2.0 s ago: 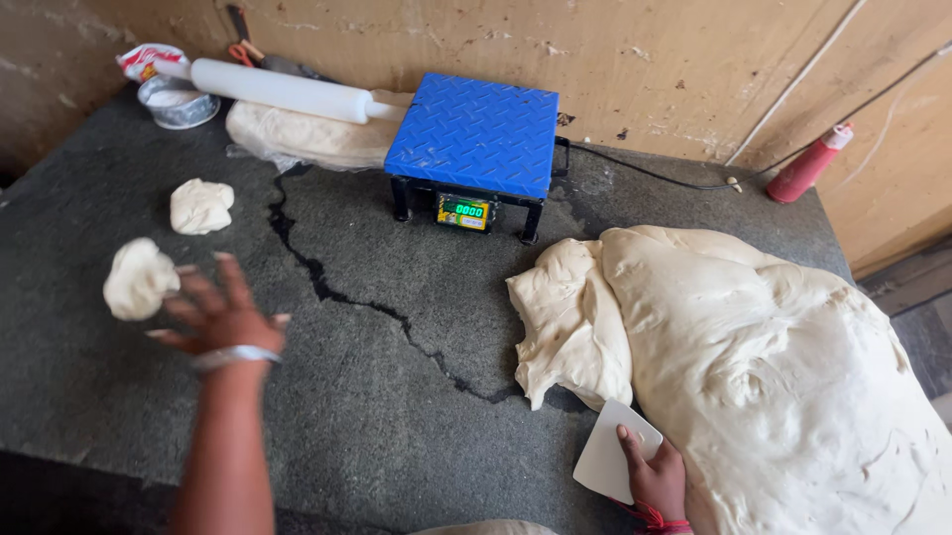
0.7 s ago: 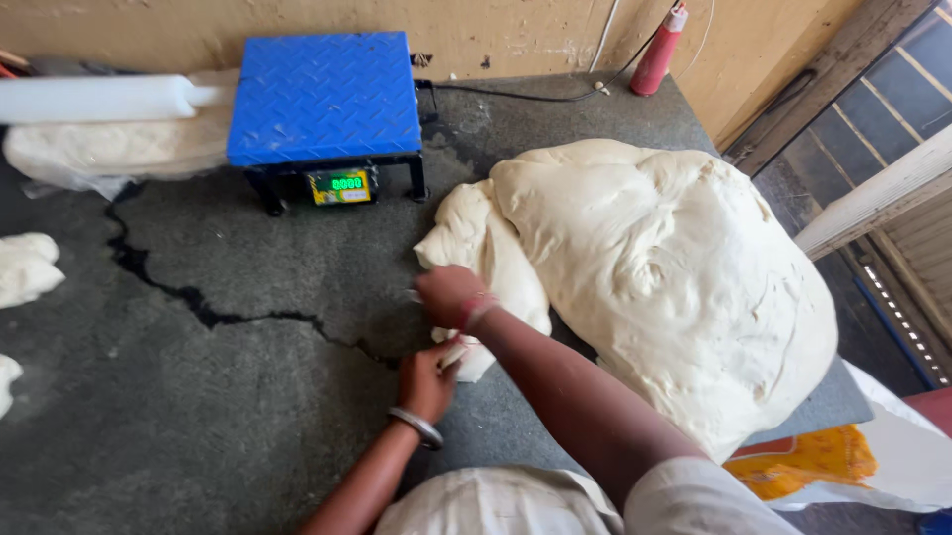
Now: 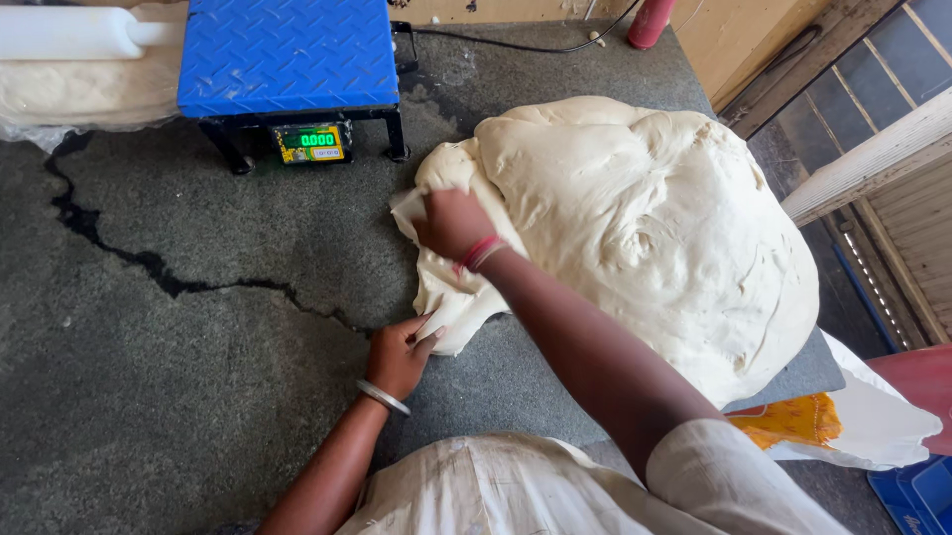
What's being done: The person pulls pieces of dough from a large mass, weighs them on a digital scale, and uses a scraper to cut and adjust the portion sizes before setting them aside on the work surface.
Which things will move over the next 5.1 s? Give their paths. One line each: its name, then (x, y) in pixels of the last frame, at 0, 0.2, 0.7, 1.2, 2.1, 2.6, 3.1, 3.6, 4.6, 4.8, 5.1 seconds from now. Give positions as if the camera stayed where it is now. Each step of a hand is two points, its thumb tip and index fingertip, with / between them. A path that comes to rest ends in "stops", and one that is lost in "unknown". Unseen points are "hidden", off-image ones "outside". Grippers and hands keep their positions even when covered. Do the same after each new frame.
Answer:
white plastic dough scraper: (411, 208) (401, 94) (427, 194) (448, 284) (470, 299) (513, 346) (521, 343) (519, 341) (518, 334) (507, 330) (402, 275)
cut dough portion: hidden (465, 315) (454, 314) (441, 323) (425, 373) (328, 68) (319, 27) stops
left hand: (443, 330)/(440, 320) (443, 330)/(443, 320) (441, 336)/(438, 327) (437, 336)/(432, 339) (431, 388)/(399, 338) (284, 72)/(264, 41) (457, 271)/(436, 226) (434, 302)/(430, 273) (403, 280)/(400, 263) (395, 306)/(392, 287) (392, 305)/(390, 289)
right hand: (414, 221)/(423, 211) (413, 125)/(433, 104) (420, 207)/(440, 200) (456, 299)/(455, 285) (464, 294)/(469, 274) (507, 325)/(514, 317) (514, 326)/(518, 321) (513, 322)/(518, 314) (516, 316)/(519, 309) (497, 306)/(506, 297) (386, 268)/(391, 249)

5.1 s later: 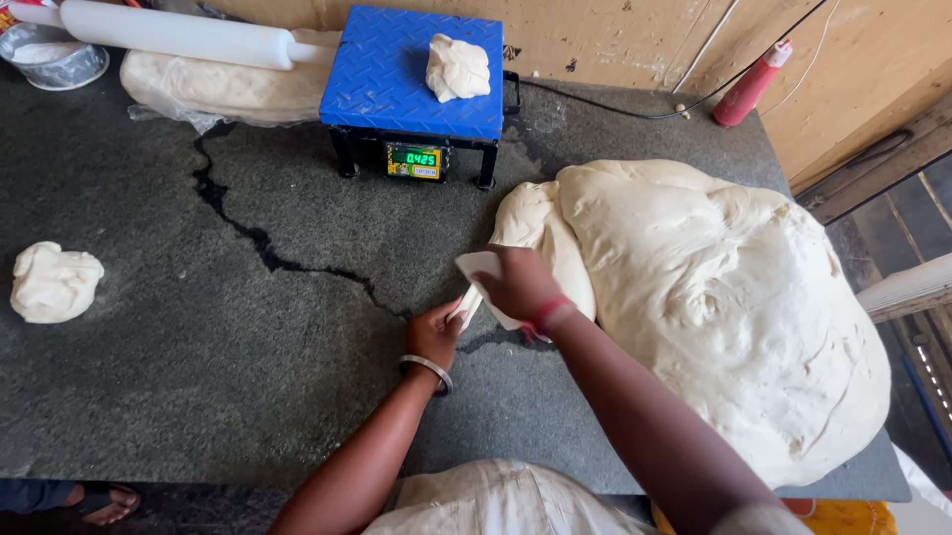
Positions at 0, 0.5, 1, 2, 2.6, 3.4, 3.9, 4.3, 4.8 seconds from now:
white plastic dough scraper: (489, 285) (444, 262) (463, 275) (582, 373) (469, 266) (578, 362) stops
left hand: (464, 314)/(463, 299) (462, 313)/(461, 318) (445, 308)/(449, 297) (472, 306)/(470, 290) (471, 312)/(468, 299) (475, 114)/(439, 65) (499, 196)/(466, 166) (522, 318)/(498, 269) (524, 328)/(493, 283)
right hand: (477, 276)/(483, 260) (450, 276)/(451, 262) (458, 270)/(469, 252) (571, 351)/(581, 336) (463, 269)/(474, 257) (576, 348)/(589, 339) (574, 336)/(589, 326) (578, 341)/(589, 337) (578, 340)/(591, 334)

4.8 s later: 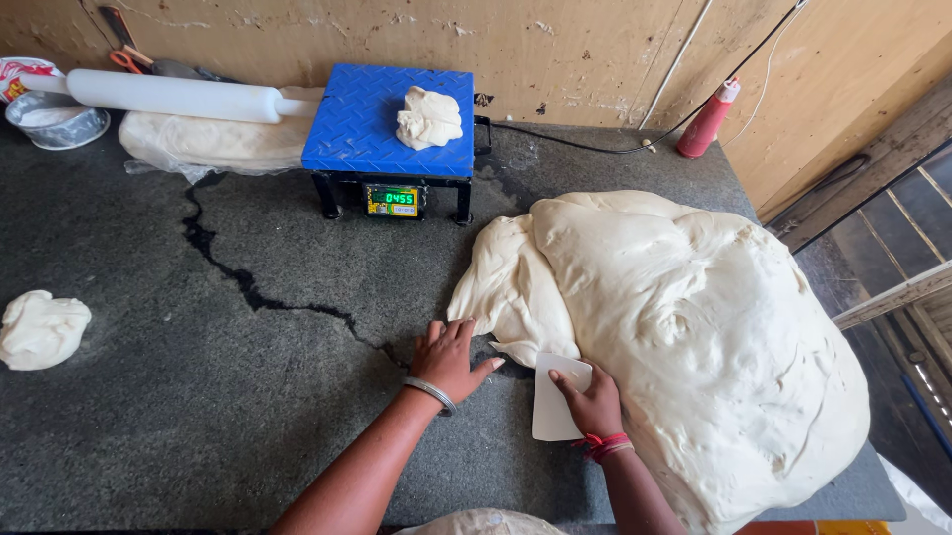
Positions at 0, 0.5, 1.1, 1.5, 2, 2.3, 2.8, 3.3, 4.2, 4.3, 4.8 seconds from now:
cut dough portion: (428, 119) (428, 119) (428, 119) (428, 119) (428, 119) (428, 119) (428, 119) (448, 113) (159, 237) (97, 202) hidden
left hand: (498, 364)/(468, 321) (492, 351)/(467, 308) (501, 346)/(498, 346) (470, 148)/(430, 104) (478, 317)/(478, 292) (464, 318)/(468, 309) (496, 319)/(498, 329) (469, 126)/(447, 72) (169, 268)/(106, 233) (152, 235)/(73, 188) (538, 240)/(498, 209)
right hand: (554, 375)/(568, 369) (552, 372)/(570, 369) (553, 363)/(572, 360) (554, 364)/(575, 358) (554, 366)/(574, 361) (551, 368)/(574, 362) (552, 366)/(574, 362) (552, 364)/(571, 359) (550, 358)/(569, 353) (549, 357)/(569, 353) (560, 361)/(582, 356)

